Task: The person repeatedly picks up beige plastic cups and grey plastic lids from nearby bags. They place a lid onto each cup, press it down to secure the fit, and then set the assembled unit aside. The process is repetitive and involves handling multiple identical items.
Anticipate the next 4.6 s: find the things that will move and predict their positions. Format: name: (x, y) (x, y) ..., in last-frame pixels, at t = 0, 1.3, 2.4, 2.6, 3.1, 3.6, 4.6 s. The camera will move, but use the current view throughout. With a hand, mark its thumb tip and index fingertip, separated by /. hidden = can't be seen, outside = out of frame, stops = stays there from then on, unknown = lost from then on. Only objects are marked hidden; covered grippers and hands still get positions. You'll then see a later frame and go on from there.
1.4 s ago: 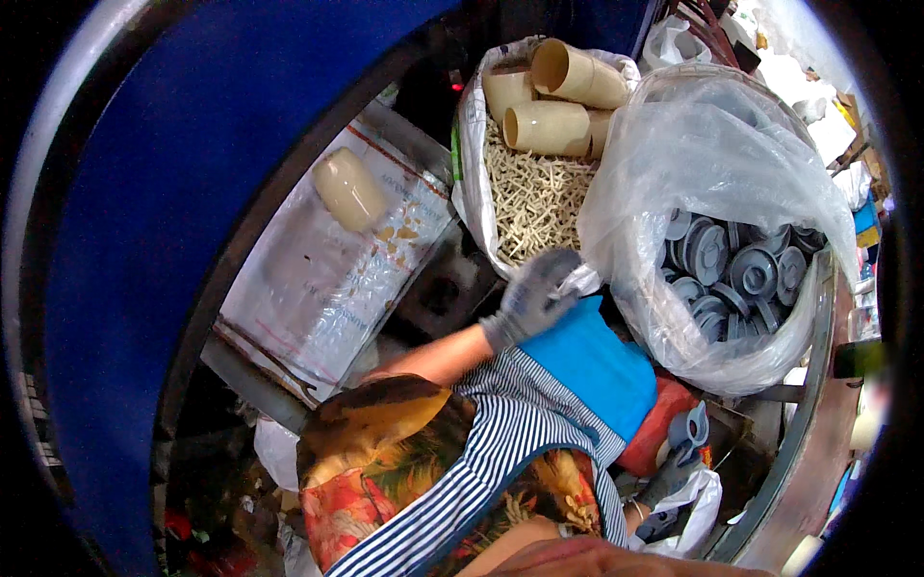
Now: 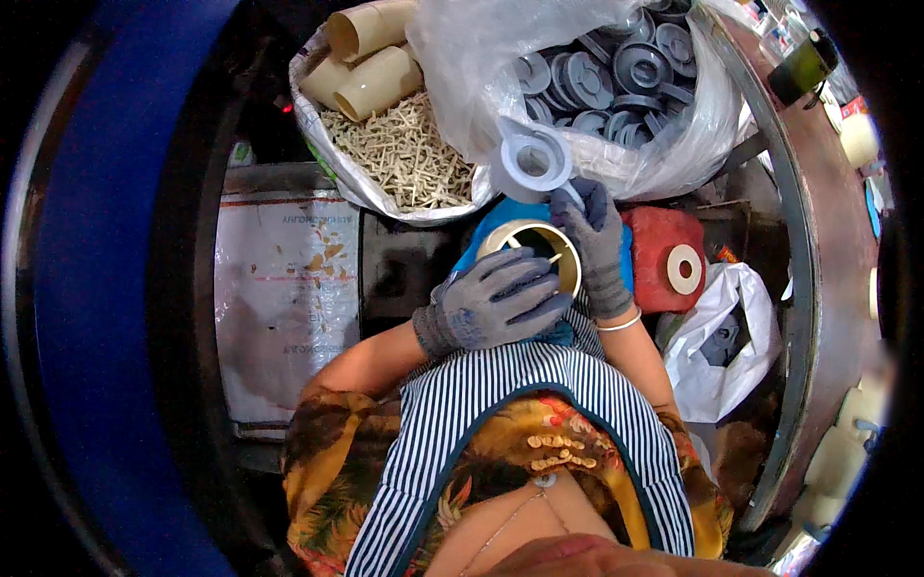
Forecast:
beige plastic jug body: (531, 260) (598, 271) (570, 273) (571, 271) (574, 274) (571, 274) (697, 227)
grey spout top with handle: (531, 162) (604, 130) (589, 196) (592, 197) (591, 205) (585, 209) (665, 136)
left hand: (540, 317)/(560, 301) (556, 231)/(569, 203) (552, 188)/(579, 194) (553, 181)/(578, 186) (568, 224)/(579, 203) (561, 230)/(567, 206) (656, 187)/(634, 121)
right hand: (560, 200)/(565, 190) (630, 170)/(633, 161) (632, 192)/(622, 203) (634, 192)/(623, 204) (632, 204)/(624, 207) (622, 210)/(620, 206) (689, 268)/(703, 259)

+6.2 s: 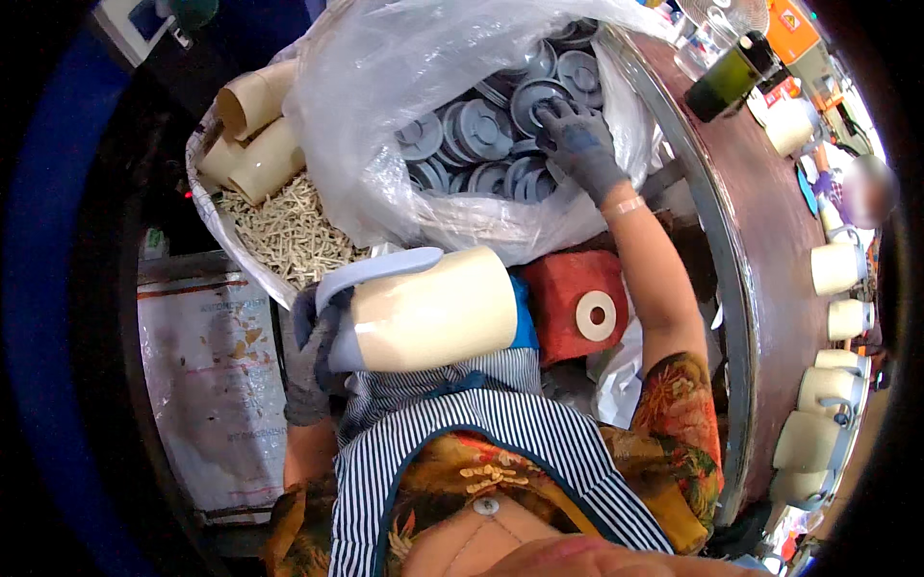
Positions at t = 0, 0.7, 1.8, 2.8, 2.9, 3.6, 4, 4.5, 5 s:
beige plastic jug body: (433, 309) (398, 328) (445, 350) hidden hidden hidden hidden hidden hidden
grey spout top with handle: (344, 317) (311, 364) (329, 377) hidden hidden hidden hidden hidden hidden
round grey base lid: hidden (502, 234) (548, 320) hidden hidden hidden hidden hidden hidden
grey spout top with handle: hidden hidden hidden hidden hidden hidden hidden (626, 481) (537, 336)
left hand: (333, 314)/(327, 286) (322, 339)/(320, 309) (332, 351)/(347, 325) (535, 336)/(547, 303) (523, 321)/(530, 293) (507, 328)/(519, 304) (499, 333)/(516, 313) (502, 342)/(521, 320) (519, 319)/(528, 286)
right hand: (548, 142)/(541, 111) (510, 251)/(494, 224) (504, 322)/(504, 282) (820, 326)/(841, 340) unknown

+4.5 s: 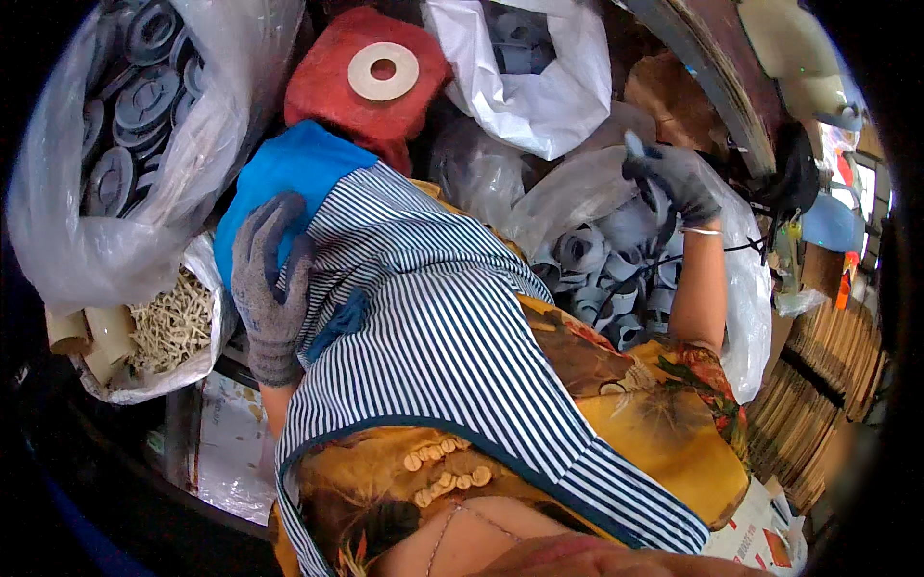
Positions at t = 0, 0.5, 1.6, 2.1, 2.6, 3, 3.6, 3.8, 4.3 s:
grey spout top with handle: (635, 213) (291, 212) (346, 74) (276, 207) (371, 55) (414, 23) (402, 19) (381, 31) (303, 67)
left hand: (301, 245)/(291, 203) (239, 244)/(230, 189) (212, 249)/(193, 208) (191, 210)/(194, 164) (171, 271)/(180, 245) (243, 398)/(246, 398) (220, 405)/(230, 446) (223, 389)/(224, 422) (276, 426)/(210, 423)
right hand: (635, 158)/(635, 158) (426, 121)/(407, 121) (434, 103)/(431, 69) (398, 232)/(388, 183) (447, 103)/(448, 73) (456, 39)/(458, 28) (448, 15)/outside (452, 11)/outside (297, 370)/(165, 269)

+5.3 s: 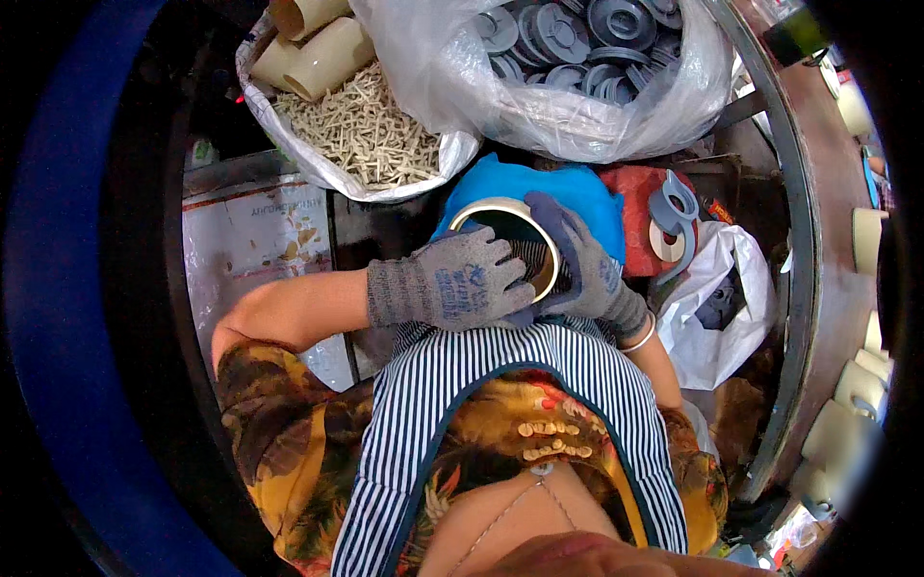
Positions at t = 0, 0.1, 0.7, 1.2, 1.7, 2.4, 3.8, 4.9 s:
grey spout top with handle: (674, 208) (674, 208) (674, 208) (674, 208) (638, 160) (564, 161) (549, 183) hidden
beige plastic jug body: (505, 252) (506, 250) (496, 241) (496, 240) (536, 256) (533, 251) (529, 265) (688, 198)
left hand: (506, 310)/(512, 288) (508, 310)/(515, 284) (369, 123)/(373, 103) (438, 163)/(494, 165) (527, 179)/(551, 167) (520, 149)/(553, 162) (527, 174)/(529, 173) (674, 208)/(691, 142)
right hand: (529, 309)/(534, 211) (529, 309)/(538, 206) (516, 308)/(548, 198) (634, 236)/(652, 204) (687, 186)/(666, 190) (614, 161)/(600, 175) (610, 194)/(614, 179) (726, 174)/(750, 151)

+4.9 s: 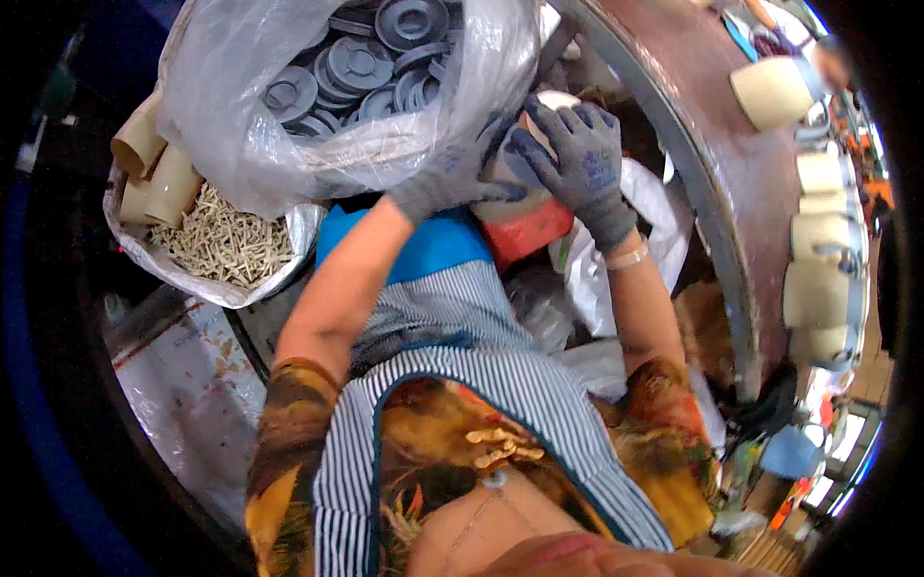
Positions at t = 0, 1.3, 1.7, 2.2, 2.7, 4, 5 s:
grey spout top with handle: hidden (269, 326) (269, 320) (258, 339) (241, 339) (252, 327) hidden
beige plastic jug body: (525, 166) (336, 270) (336, 267) (323, 275) (322, 280) (363, 285) hidden
round grey base lid: hidden hidden (397, 77) (407, 127) (396, 237) (466, 249) hidden
left hand: (517, 181)/(507, 107) (269, 313)/(261, 292) (273, 308)/(261, 287) (291, 327)/(247, 303) (257, 302)/(249, 281) (238, 252)/(269, 247) (453, 245)/(475, 195)
right hand: (550, 123)/(568, 83) (435, 43)/(429, 26) (428, 95)/(412, 73) (408, 147)/(389, 127) (406, 244)/(381, 197) (452, 271)/(447, 226) unknown

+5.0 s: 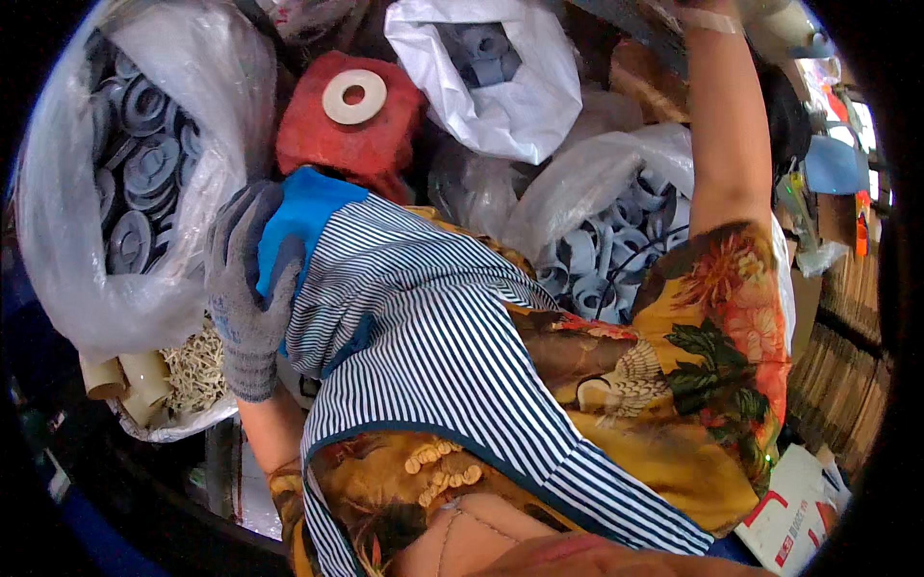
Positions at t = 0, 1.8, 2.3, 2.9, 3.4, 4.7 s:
left hand: (289, 247)/(266, 190) (305, 264)/(297, 231) (310, 270)/(299, 239) (313, 279)/(301, 243) (307, 284)/(296, 254) (276, 345)/(245, 332)

